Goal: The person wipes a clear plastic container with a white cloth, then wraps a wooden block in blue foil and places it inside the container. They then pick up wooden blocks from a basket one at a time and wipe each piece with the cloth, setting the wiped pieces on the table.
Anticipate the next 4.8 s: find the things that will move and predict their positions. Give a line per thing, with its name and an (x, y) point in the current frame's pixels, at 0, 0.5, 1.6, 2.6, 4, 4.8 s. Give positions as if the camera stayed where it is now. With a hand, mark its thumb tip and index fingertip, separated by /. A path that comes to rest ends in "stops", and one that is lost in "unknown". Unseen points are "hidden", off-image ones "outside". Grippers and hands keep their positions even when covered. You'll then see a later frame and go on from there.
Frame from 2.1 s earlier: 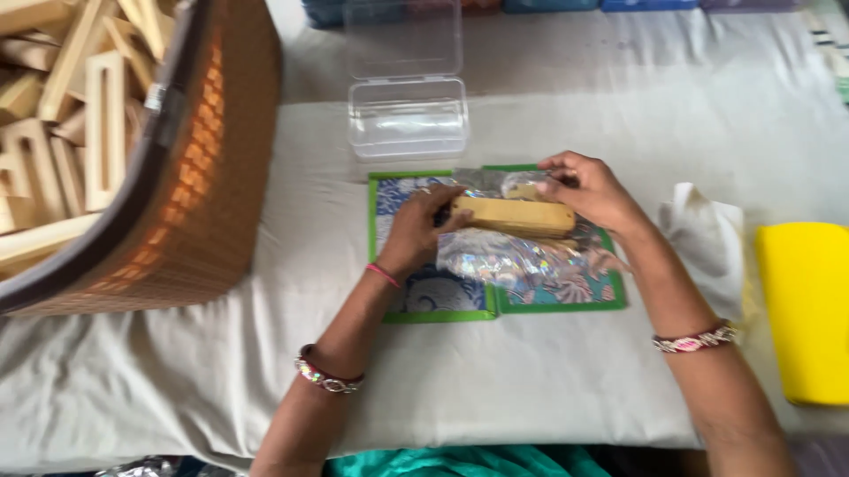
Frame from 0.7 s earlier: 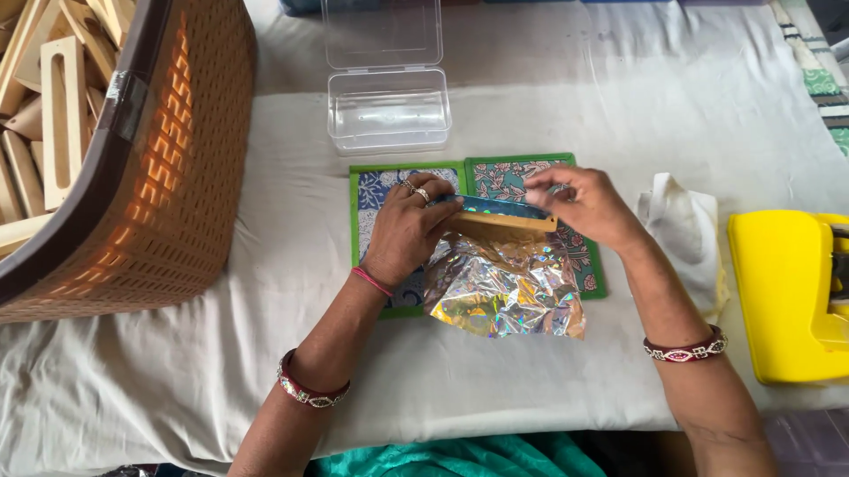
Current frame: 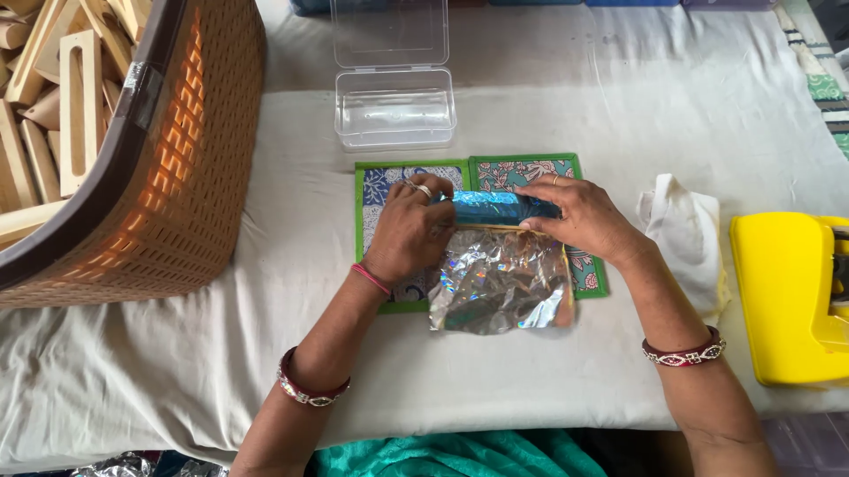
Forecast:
shiny blue foil wrapper: (501, 258) (507, 259) (512, 252) (504, 244) (494, 247) (494, 231)
left hand: (451, 233)/(450, 222) (461, 233)/(451, 200) (466, 227)/(448, 198) (461, 229)/(452, 189) (460, 245)/(444, 190) (449, 235)/(449, 199)
right hand: (522, 231)/(519, 194) (526, 228)/(520, 191) (534, 219)/(529, 183) (531, 227)/(524, 179) (519, 237)/(511, 201) (519, 218)/(514, 190)

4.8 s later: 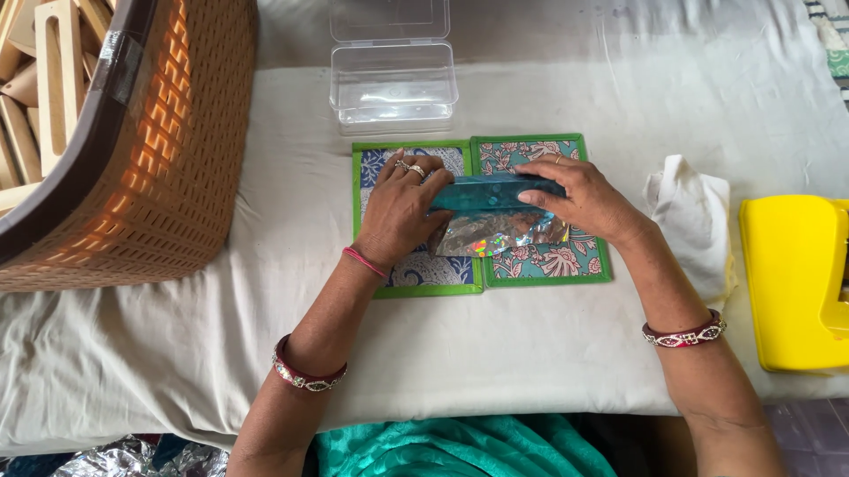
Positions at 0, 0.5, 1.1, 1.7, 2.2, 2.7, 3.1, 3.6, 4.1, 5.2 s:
shiny blue foil wrapper: (496, 212) (484, 209) (491, 212) (488, 216) (481, 214) (474, 216) (474, 214) (481, 214) (445, 199) (417, 147)
clear plastic container with hinged lid: (394, 81) (394, 81) (394, 81) (394, 81) (394, 81) (394, 81) (400, 79) (400, 136) (406, 163) (389, 178)
left hand: (450, 215)/(450, 178) (446, 215)/(441, 181) (445, 221)/(444, 189) (441, 236)/(433, 206) (440, 235)/(434, 203) (417, 149)/(397, 101) (369, 108)/(370, 94) (370, 170)/(371, 166) (387, 213)/(396, 189) (350, 196)/(367, 192)
right hand: (522, 199)/(517, 169) (515, 214)/(512, 176) (523, 203)/(512, 182) (525, 238)/(514, 195) (515, 237)/(509, 199) (512, 236)/(503, 194) (510, 233)/(501, 193) (521, 236)/(512, 191) (494, 227)/(467, 178) (449, 172)/(444, 137)

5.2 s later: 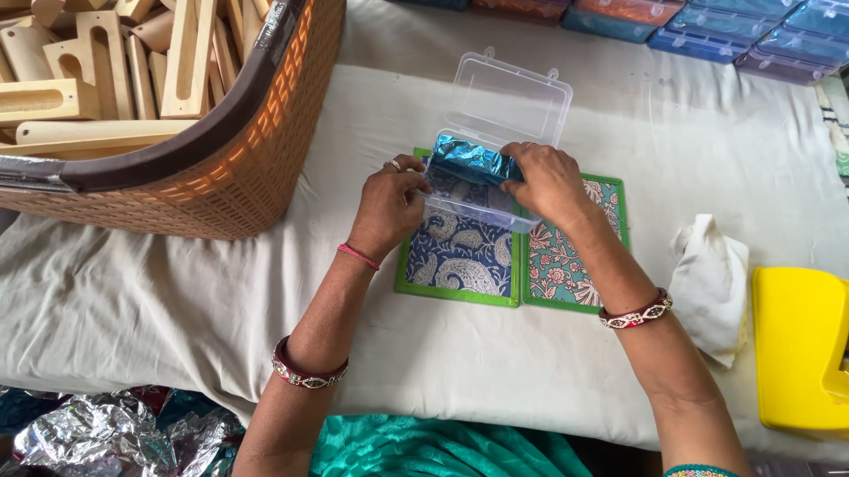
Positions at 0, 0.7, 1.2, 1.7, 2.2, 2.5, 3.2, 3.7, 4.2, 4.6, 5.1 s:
shiny blue foil wrapper: (478, 160) (488, 165) (495, 162) (494, 160) (499, 157) (497, 162) (520, 120) (527, 105) (515, 105) stops
clear plastic container with hinged lid: (480, 179) (486, 177) (496, 176) (496, 173) (501, 171) (498, 175) (520, 135) (525, 118) (515, 117) stops
left hand: (410, 194)/(425, 193) (441, 165)/(436, 138) (450, 168)/(443, 159) (438, 160)/(434, 127) (451, 143)/(444, 134) (444, 147)/(441, 132) (466, 106)/(464, 99) (475, 85)/(474, 81) (474, 117)/(460, 96) (446, 254)/(442, 211) (435, 278)/(439, 240)
right hand: (503, 188)/(505, 156) (539, 181)/(544, 161) (548, 184)/(550, 170) (557, 165)/(552, 159) (558, 160)/(561, 153) (556, 165)/(558, 158) (586, 116)/(582, 115) (582, 105)/(582, 105) (605, 93)/(589, 104) (532, 171)/(534, 156) (494, 243)/(490, 205)

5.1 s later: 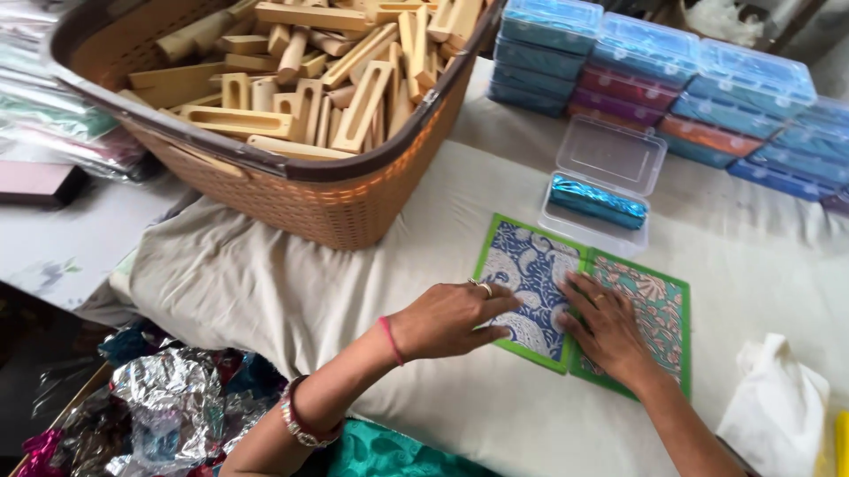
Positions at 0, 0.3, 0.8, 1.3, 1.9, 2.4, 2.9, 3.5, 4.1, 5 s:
clear plastic container with hinged lid: (596, 212) (596, 212) (596, 212) (596, 212) (596, 212) (596, 212) (596, 212) (596, 212) (596, 212) (608, 191)
slotted wooden block: hidden hidden hidden hidden outside outside outside (588, 273) (602, 283) (592, 287)
slotted wooden block: (310, 17) (310, 17) (310, 17) (322, 27) (306, 18) (366, 19) (495, 21) (589, 294) (607, 305) (614, 308)
left hand: (506, 330)/(517, 298) (433, 273)/(452, 234) (288, 5)/outside (311, 32)/outside (293, 11)/outside unknown
right hand: (562, 320)/(564, 284) (564, 320)/(565, 284) (567, 324)/(568, 289) (576, 333)/(575, 301) (578, 335)/(574, 310) (578, 325)/(575, 298) (587, 311)/(589, 283) (603, 317)/(615, 277) (624, 309)/(631, 292) (630, 227)/(640, 217)

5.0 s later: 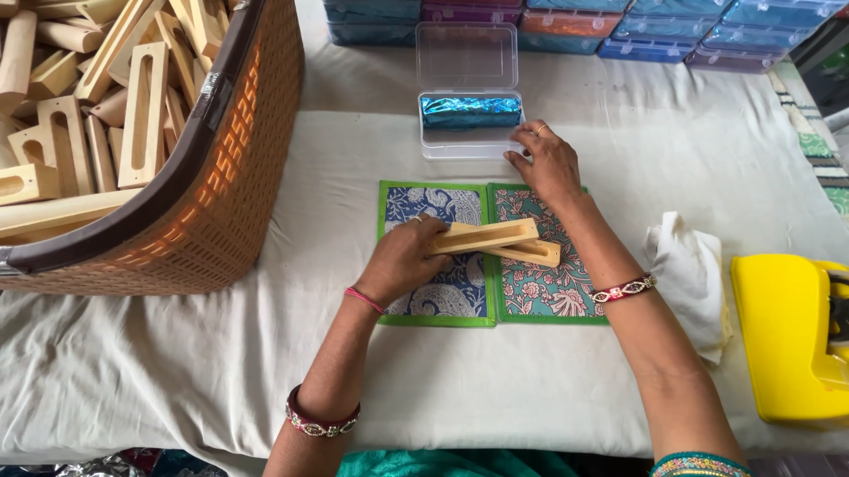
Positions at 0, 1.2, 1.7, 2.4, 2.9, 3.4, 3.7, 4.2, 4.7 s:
slotted wooden block: (480, 237) (496, 240) (481, 254) (498, 247) (501, 245) (511, 243) (520, 236) (508, 227) (509, 230)
slotted wooden block: (511, 246) (615, 190) stops
white cloth: (690, 281) (699, 298) (532, 268) (525, 272) (550, 261) (560, 228) (528, 255) (565, 240) (510, 231)
left hand: (449, 261)/(446, 228) (463, 266)/(455, 236) (472, 276)/(465, 250) (470, 275)/(454, 260) (474, 278)/(455, 260) (476, 271)/(464, 247) (470, 263)/(454, 246) (475, 241)/(464, 218) (467, 258)/(465, 248)
right hand: (504, 155)/(512, 141) (674, 279)/(699, 240) (536, 263)/(513, 241) (500, 257)/(495, 251) (520, 247)/(520, 242) (546, 227)/(537, 214) (485, 270)/(475, 248) (568, 218)/(557, 202) (500, 257)/(481, 234)

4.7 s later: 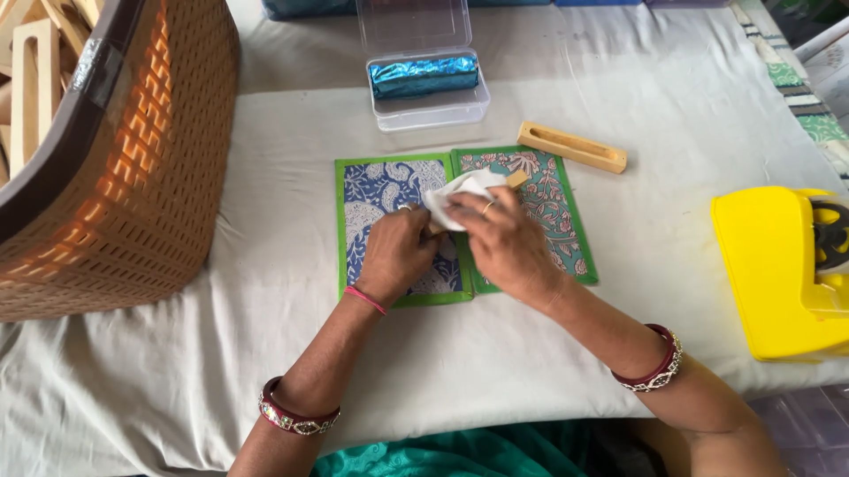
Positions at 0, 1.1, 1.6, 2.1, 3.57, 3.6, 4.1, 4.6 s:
white cloth: (471, 201) (520, 197) (500, 193) (461, 211) (484, 203) (494, 199) (505, 178) (515, 190)
left hand: (435, 237)/(432, 227) (447, 240)/(434, 203) (450, 242)/(436, 207) (444, 257)/(441, 246) (445, 253)/(445, 207) (447, 253)/(445, 207) (455, 251)/(434, 204) (448, 241)/(425, 195)
right hand: (467, 231)/(446, 210) (521, 205)/(509, 178) (505, 209)/(485, 178) (465, 250)/(442, 233) (487, 227)/(466, 224) (494, 221)/(470, 219) (514, 210)/(489, 181) (523, 198)/(503, 180)

